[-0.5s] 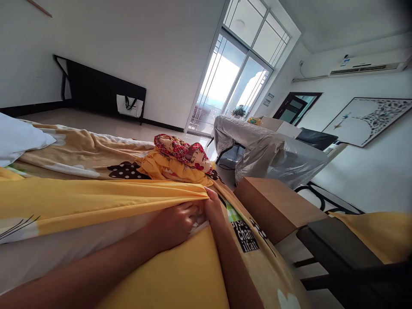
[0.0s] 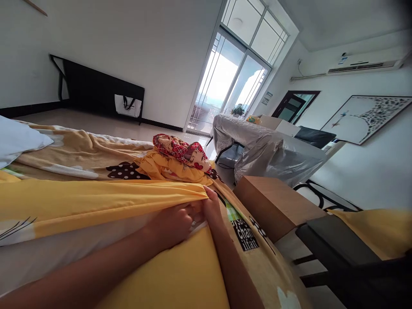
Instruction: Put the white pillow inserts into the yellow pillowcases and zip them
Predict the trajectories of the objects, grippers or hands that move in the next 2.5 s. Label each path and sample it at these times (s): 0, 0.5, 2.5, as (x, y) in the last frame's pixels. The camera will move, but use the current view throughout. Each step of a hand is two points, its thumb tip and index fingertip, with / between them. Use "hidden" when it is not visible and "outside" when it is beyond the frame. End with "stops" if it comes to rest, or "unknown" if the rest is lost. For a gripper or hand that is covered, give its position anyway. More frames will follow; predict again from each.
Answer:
left hand: (191, 223)/(198, 221) (190, 223)/(199, 219) (188, 221)/(200, 211)

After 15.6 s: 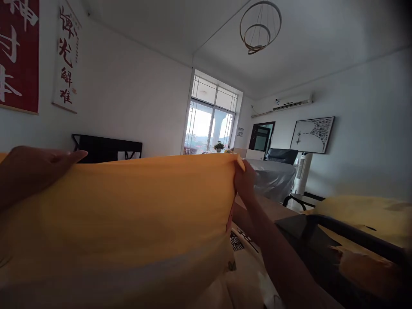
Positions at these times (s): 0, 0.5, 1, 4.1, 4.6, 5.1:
yellow pillowcase: (122, 219) (122, 226) (120, 234) (128, 245) (115, 241) (115, 250)
white pillow insert: (122, 282) hidden hidden hidden hidden (120, 307)
right hand: (231, 162)/(230, 169) (218, 167)/(218, 176) (214, 162)/(215, 173) (215, 170)/(214, 178) (216, 169)/(216, 175) (213, 174)/(212, 180)

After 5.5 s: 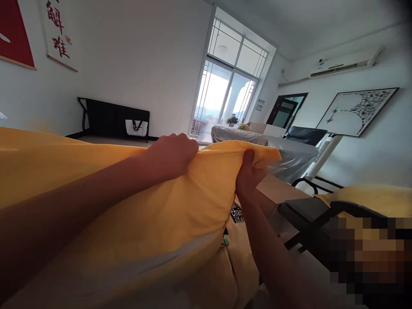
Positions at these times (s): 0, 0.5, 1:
yellow pillowcase: (126, 219) (131, 226) (124, 223)
white pillow insert: (142, 268) (154, 270) (153, 264)
left hand: (179, 162)/(185, 162) (193, 170)/(196, 166) (176, 162)/(180, 161)

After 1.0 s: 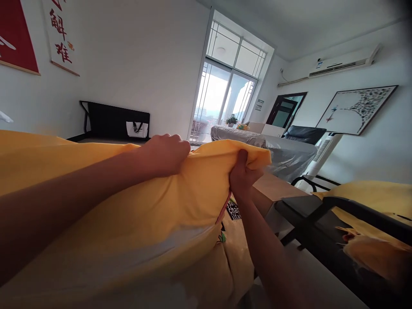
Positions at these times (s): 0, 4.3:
yellow pillowcase: (126, 215) (51, 185)
white pillow insert: (151, 251) (58, 225)
left hand: (172, 160)/(177, 160) (20, 154)/(5, 169)
right hand: (240, 149)/(236, 156) (134, 179)/(134, 184)

